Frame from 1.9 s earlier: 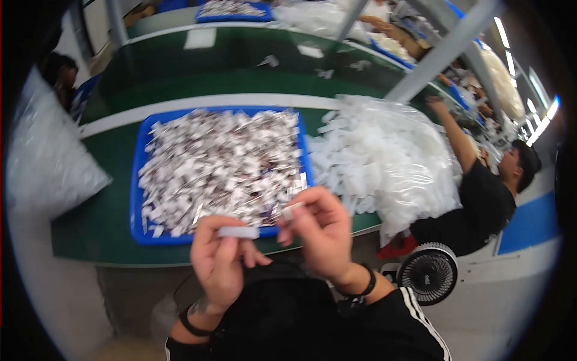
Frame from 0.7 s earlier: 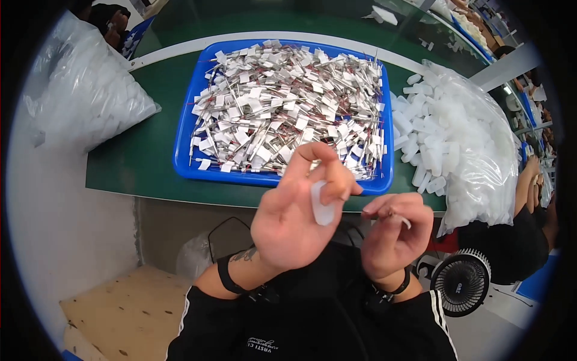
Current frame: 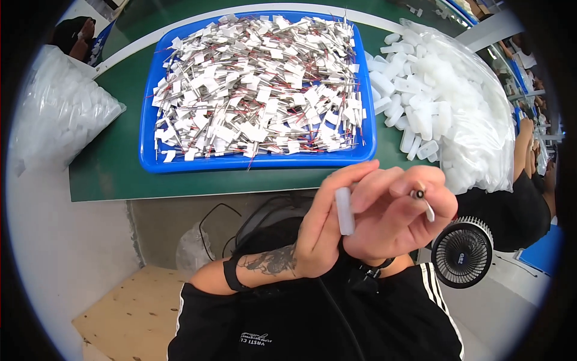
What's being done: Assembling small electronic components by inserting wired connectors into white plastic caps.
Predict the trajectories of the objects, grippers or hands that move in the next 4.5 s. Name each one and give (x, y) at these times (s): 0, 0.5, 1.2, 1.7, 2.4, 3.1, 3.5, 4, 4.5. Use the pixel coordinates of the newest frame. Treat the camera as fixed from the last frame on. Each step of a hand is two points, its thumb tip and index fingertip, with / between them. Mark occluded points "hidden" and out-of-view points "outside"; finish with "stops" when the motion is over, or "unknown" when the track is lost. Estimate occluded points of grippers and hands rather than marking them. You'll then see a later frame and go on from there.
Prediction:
white plastic cap: (344, 211) (367, 210) (304, 178) (293, 182) (303, 194) (375, 212) (392, 210) outside outside
wired metal connector with white tag: (421, 199) (439, 148) (354, 194) (351, 194) (325, 203) (374, 213) (390, 214) (391, 4) (397, 4)
left hand: (344, 204)/(363, 167) (358, 216)/(350, 190) (278, 188)/(300, 158) (278, 193)/(293, 165) (306, 207)/(308, 184) (329, 226)/(329, 199) (350, 234)/(350, 199) unknown
right hand: (410, 210)/(424, 182) (442, 157)/(435, 141) (341, 190)/(347, 182) (343, 193)/(348, 187) (338, 200)/(338, 192) (352, 217)/(361, 208) (358, 215)/(363, 207) outside/(387, 2) (339, 77)/(339, 67)

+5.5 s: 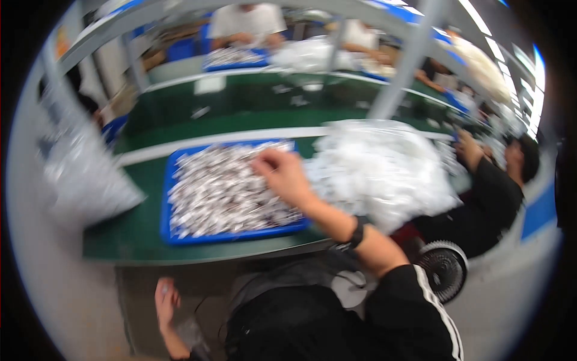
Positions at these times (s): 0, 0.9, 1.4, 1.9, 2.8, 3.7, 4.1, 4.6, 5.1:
white plastic cap: (165, 292) hidden hidden hidden (150, 291) (262, 187) (263, 193) (261, 194) (247, 209)
wired metal connector with white tag: hidden (327, 220) (353, 276) (361, 279) (378, 283) (305, 197) (293, 197) (288, 199) (290, 206)
left hand: (172, 287)/(173, 284) (206, 290)/(214, 296) (191, 317)/(199, 319) (201, 297)/(205, 305) (147, 288)/(152, 285) (259, 193)/(267, 180) (264, 200)/(265, 184) (261, 201)/(263, 186) (270, 223)/(267, 202)
right hand: (255, 165)/(256, 166) (329, 218)/(327, 221) (368, 272)/(363, 275) (326, 298)/(321, 299) (381, 280)/(377, 282) (302, 198)/(304, 193) (297, 199)/(297, 189) (295, 204)/(295, 193) (293, 208)/(293, 197)

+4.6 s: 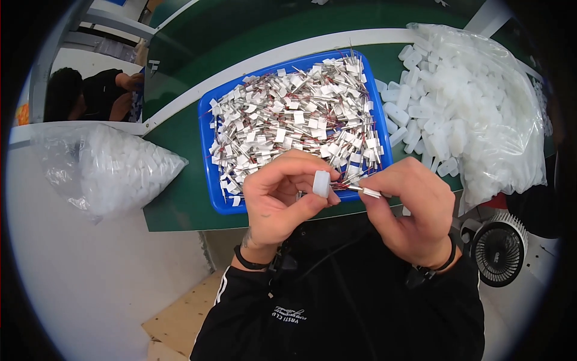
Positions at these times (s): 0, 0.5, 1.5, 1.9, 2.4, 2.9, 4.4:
white plastic cap: (321, 184) (304, 189) (338, 156) (336, 173) (309, 182) (310, 183) (307, 169)
wired metal connector with white tag: (362, 190) (364, 198) (394, 160) (383, 174) (360, 187) (362, 190) (369, 187)
left hand: (322, 197)/(325, 167) (336, 205)/(333, 184) (331, 171)/(333, 126) (340, 191)/(337, 153) (317, 208)/(320, 171) (326, 205)/(319, 164) (299, 178)/(307, 146)
right hand: (372, 192)/(374, 186) (369, 196)/(370, 190) (395, 162)/(386, 158) (388, 180)/(382, 171) (363, 186)/(363, 179) (364, 192)/(367, 184) (371, 185)/(373, 177)

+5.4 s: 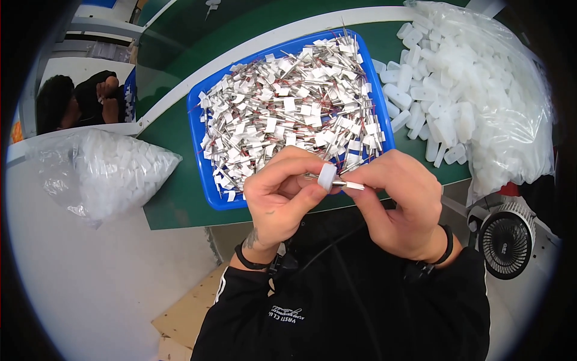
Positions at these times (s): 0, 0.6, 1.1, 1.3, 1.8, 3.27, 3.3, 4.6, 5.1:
white plastic cap: (326, 177) (338, 182) (374, 207) (379, 211) (369, 194) hidden hidden hidden hidden
wired metal connector with white tag: (348, 184) (355, 189) (373, 207) (378, 212) (364, 195) hidden hidden hidden hidden
white plastic cap: hidden hidden hidden hidden hidden (243, 167) (238, 168) (306, 188) (340, 174)
wired metal connector with white tag: hidden hidden hidden hidden hidden (301, 100) (301, 98) (390, 166) (389, 167)
left hand: (322, 188)/(322, 164) (332, 196)/(331, 167) (369, 230)/(355, 187) (373, 231)/(359, 197) (360, 211)/(351, 181) (232, 166)/(242, 144) (227, 163)/(239, 142) (323, 199)/(313, 178) (341, 192)/(339, 156)
right hand: (356, 184)/(355, 179) (356, 190)/(357, 180) (369, 205)/(373, 196) (373, 213)/(380, 202) (374, 201)/(372, 187) (306, 99)/(301, 88) (307, 97)/(302, 87) (388, 170)/(383, 161) (396, 169)/(384, 159)

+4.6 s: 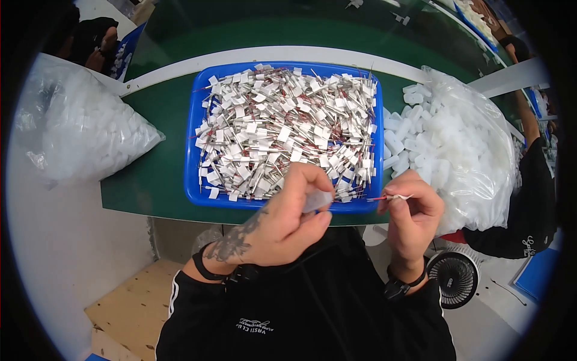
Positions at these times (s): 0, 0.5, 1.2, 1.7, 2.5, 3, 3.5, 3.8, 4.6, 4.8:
white plastic cap: (316, 200) (347, 195) (323, 190) (322, 203) (333, 214) (362, 226) (377, 220) (376, 154) (407, 39) (407, 39)
wired metal connector with white tag: (392, 197) (388, 198) (379, 193) (359, 213) (353, 220) (363, 226) (371, 220) (377, 156) (400, 33) (400, 33)
white plastic cap: hidden hidden hidden hidden hidden hidden hidden hidden (353, 141) (306, 188)
left hand: (328, 214)/(329, 193) (345, 210)/(352, 180) (330, 207)/(335, 177) (326, 217)/(333, 185) (332, 223)/(345, 199) (363, 242)/(366, 200) (359, 229)/(362, 200) (338, 211)/(318, 168) (315, 197)/(311, 160) (299, 201)/(295, 173)
right hand: (390, 200)/(388, 192) (395, 200)/(385, 191) (370, 194)/(379, 183) (365, 221)/(372, 203) (351, 221)/(360, 209) (356, 228)/(363, 215) (366, 223)/(367, 214) (390, 152)/(382, 144) (370, 144)/(371, 135) (319, 179)/(318, 168)

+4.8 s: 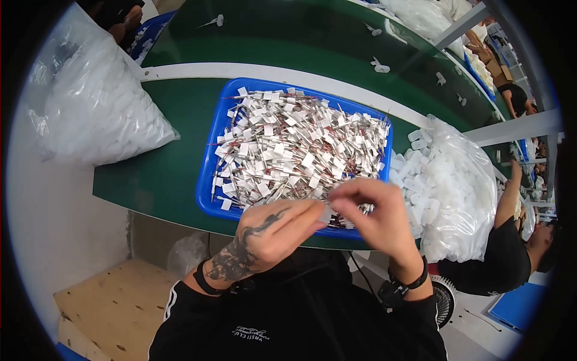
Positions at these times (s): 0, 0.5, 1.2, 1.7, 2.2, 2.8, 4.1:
white plastic cap: (325, 212) (271, 190) (327, 231) (322, 235) (324, 243) (361, 276) (348, 234)
wired metal connector with white tag: hidden (349, 158) (378, 209) (382, 220) (370, 241) (408, 262) (366, 241)
left hand: (315, 224)/(322, 198) (260, 174)/(289, 184) (355, 238)/(353, 217) (349, 225)/(357, 218) (345, 239)/(346, 231) (357, 282)/(369, 260) (344, 248)/(352, 220)
right hand: (337, 206)/(337, 196) (358, 161)/(360, 158) (370, 223)/(371, 207) (373, 233)/(373, 218) (362, 243)/(365, 236) (404, 267)/(406, 252) (371, 242)/(374, 232)

